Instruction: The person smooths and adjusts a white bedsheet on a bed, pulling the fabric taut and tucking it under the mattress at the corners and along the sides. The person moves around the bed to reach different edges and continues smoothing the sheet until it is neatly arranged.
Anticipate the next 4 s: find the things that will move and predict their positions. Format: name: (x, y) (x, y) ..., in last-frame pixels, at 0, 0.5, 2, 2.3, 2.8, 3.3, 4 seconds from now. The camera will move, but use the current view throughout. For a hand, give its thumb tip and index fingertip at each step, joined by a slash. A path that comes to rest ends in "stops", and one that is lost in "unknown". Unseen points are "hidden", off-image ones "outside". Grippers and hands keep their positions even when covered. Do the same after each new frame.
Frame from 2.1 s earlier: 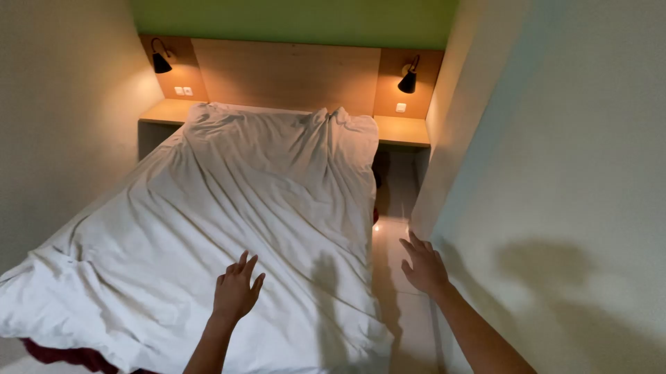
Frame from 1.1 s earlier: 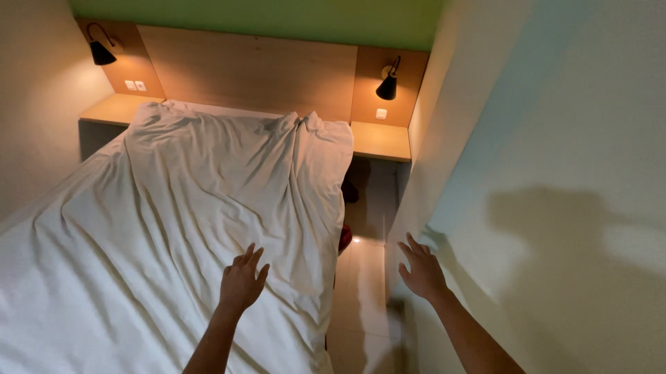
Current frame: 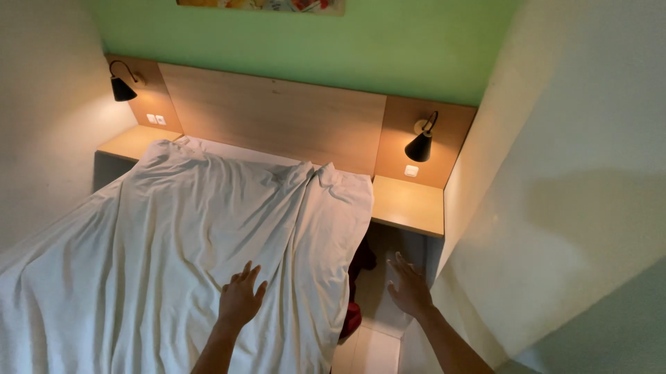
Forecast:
white bedsheet: (198, 265) (198, 265) (198, 265) (198, 265) (198, 265) (198, 265) (294, 193)
left hand: (264, 284)/(257, 267) (291, 258)/(284, 244) (308, 193)/(303, 187) (323, 194)/(318, 191) (337, 202)/(330, 194) (339, 201)/(330, 195) (338, 207)/(331, 201)
right hand: (389, 283)/(390, 259) (380, 250)/(380, 230) (368, 192)/(368, 181) (369, 191)/(367, 182) (366, 196)/(363, 187) (353, 193)/(356, 185) (351, 191)/(355, 184)

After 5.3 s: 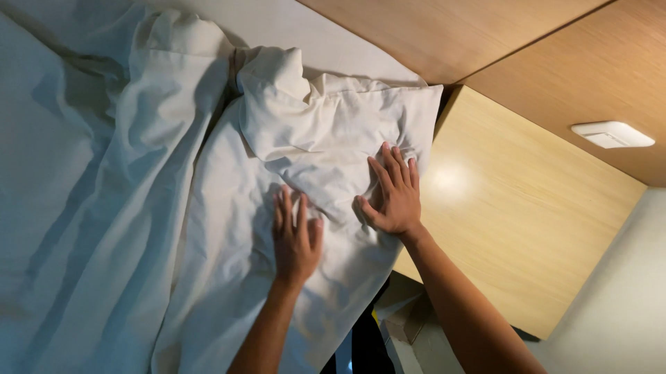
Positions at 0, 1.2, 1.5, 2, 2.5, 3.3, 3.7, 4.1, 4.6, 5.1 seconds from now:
white bedsheet: (193, 203) (238, 213) (244, 211) (239, 209) (231, 190) (247, 197) (250, 205) (248, 203) (254, 208) (220, 220)
left hand: (320, 220)/(301, 194) (456, 317)/(460, 286) (463, 314)/(454, 282) (397, 193)/(395, 163) (385, 136)/(377, 90) (421, 139)/(425, 129) (431, 198)/(434, 164) (446, 287)/(445, 253) (464, 272)/(459, 236) (412, 296)/(415, 269)
right hand: (359, 198)/(372, 158) (501, 281)/(483, 253) (514, 300)/(477, 253) (451, 223)/(463, 190) (454, 177)/(474, 147) (475, 205)/(501, 181) (481, 205)/(503, 174) (471, 258)/(497, 240) (485, 241)/(509, 214) (474, 238)/(501, 216)

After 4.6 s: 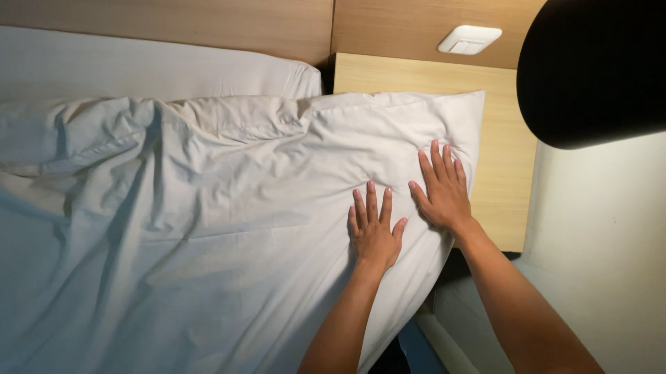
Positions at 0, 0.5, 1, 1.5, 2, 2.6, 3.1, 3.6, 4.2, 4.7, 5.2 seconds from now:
white bedsheet: (208, 239) (172, 271) (124, 273) (124, 273) (124, 273) (129, 273) (116, 264) (139, 260) (176, 246) (205, 237) (172, 241)
left hand: (405, 220)/(387, 190) (358, 259)/(353, 234) (248, 310)/(234, 287) (156, 273)/(140, 253) (132, 187)/(109, 166) (139, 140)/(121, 118) (142, 92)/(133, 81) (198, 140)/(171, 116) (318, 227)/(303, 195) (317, 223)/(306, 192) (287, 307)/(271, 282)
right hand: (412, 184)/(422, 152) (404, 186)/(419, 157) (325, 252)/(324, 218) (268, 214)/(260, 180) (231, 150)/(223, 119) (237, 132)/(212, 112) (273, 107)/(252, 89) (288, 129)/(283, 102) (372, 201)/(386, 171) (379, 194)/(386, 157) (319, 256)/(320, 221)

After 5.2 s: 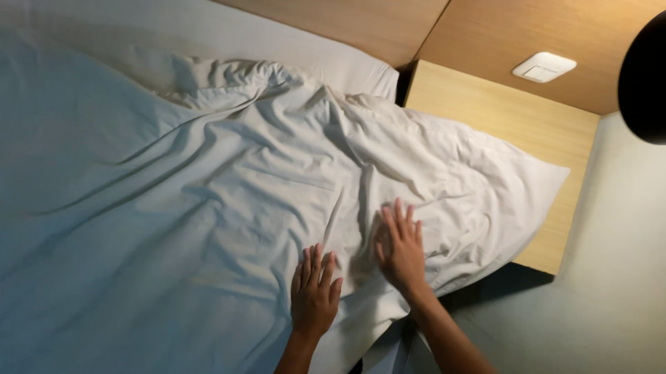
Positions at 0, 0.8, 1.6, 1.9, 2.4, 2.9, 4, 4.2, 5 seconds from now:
white bedsheet: (213, 213) (189, 258) (187, 314) (173, 319) (139, 358) outside outside outside outside
left hand: (341, 281)/(331, 253) (312, 318)/(305, 293) (309, 347)/(298, 322) outside outside outside outside outside outside
right hand: (376, 240)/(386, 207) (317, 304)/(323, 274) (323, 362)/(318, 321) outside outside outside outside outside outside

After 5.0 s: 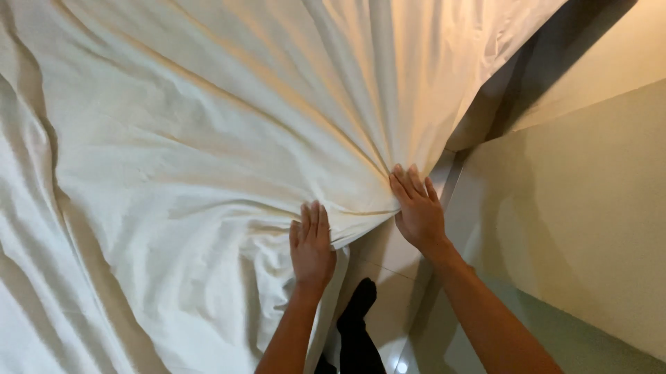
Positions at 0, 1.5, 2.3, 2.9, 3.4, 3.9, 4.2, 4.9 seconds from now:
white bedsheet: (203, 161) (172, 220) (57, 195) stops
left hand: (320, 244)/(319, 209) (317, 322)/(313, 298) outside/(281, 366) outside outside outside outside outside
right hand: (402, 209)/(393, 174) (340, 298)/(319, 270) outside/(357, 349) outside outside outside outside outside

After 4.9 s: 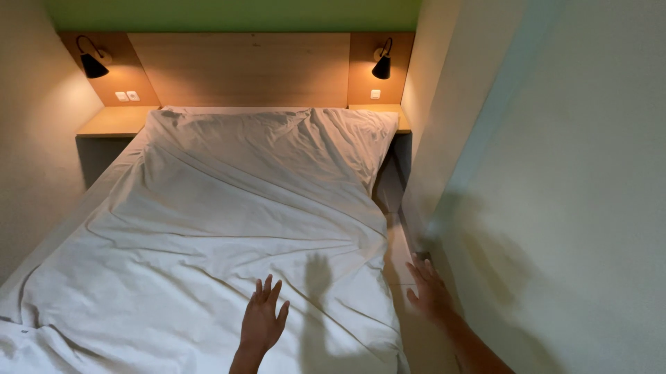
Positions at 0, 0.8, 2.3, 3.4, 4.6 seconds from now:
white bedsheet: (234, 223) (234, 223) (281, 290) (280, 297) (267, 285)
left hand: (287, 304)/(278, 282) (328, 350)/(315, 334) (350, 340)/(336, 326) (355, 340)/(342, 325) (357, 350)/(343, 338)
right hand: (410, 291)/(408, 262) (416, 317)/(407, 292) (362, 323)/(362, 303) (371, 324)/(366, 312) (396, 372)/(390, 354)

